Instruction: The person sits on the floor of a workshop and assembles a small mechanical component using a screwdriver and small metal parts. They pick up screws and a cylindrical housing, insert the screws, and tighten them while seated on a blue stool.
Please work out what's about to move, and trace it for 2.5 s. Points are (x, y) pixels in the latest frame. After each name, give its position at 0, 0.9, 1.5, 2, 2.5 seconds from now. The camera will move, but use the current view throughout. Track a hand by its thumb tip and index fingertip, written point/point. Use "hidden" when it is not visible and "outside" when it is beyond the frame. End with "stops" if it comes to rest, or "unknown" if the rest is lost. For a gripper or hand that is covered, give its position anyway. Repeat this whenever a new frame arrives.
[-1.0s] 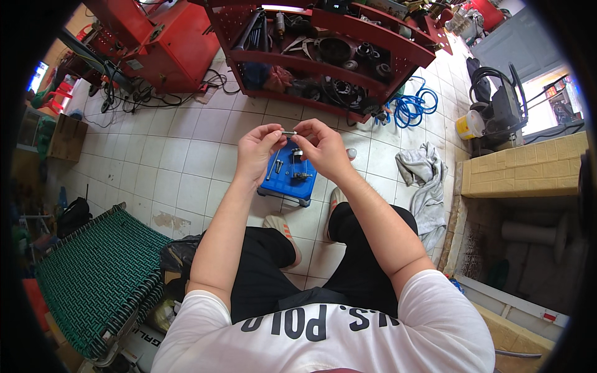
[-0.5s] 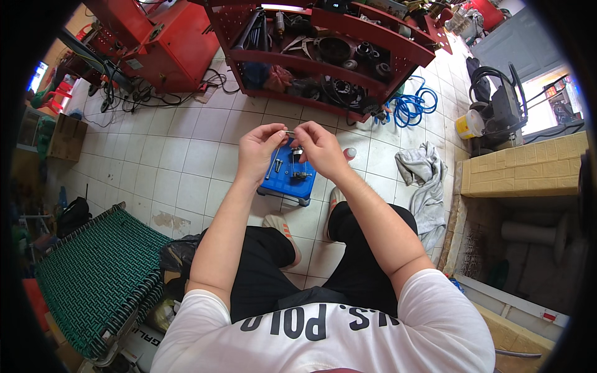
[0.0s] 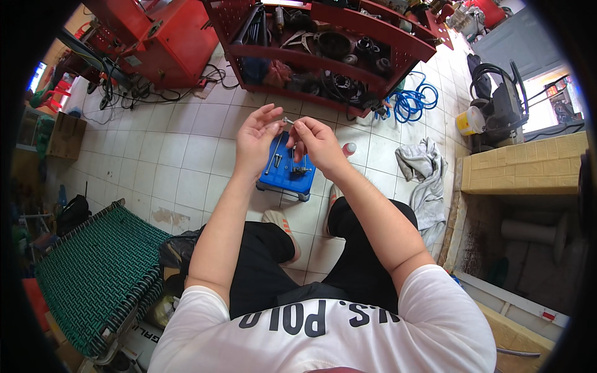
left hand: (278, 124)/(273, 106) (273, 127)/(261, 110) stops

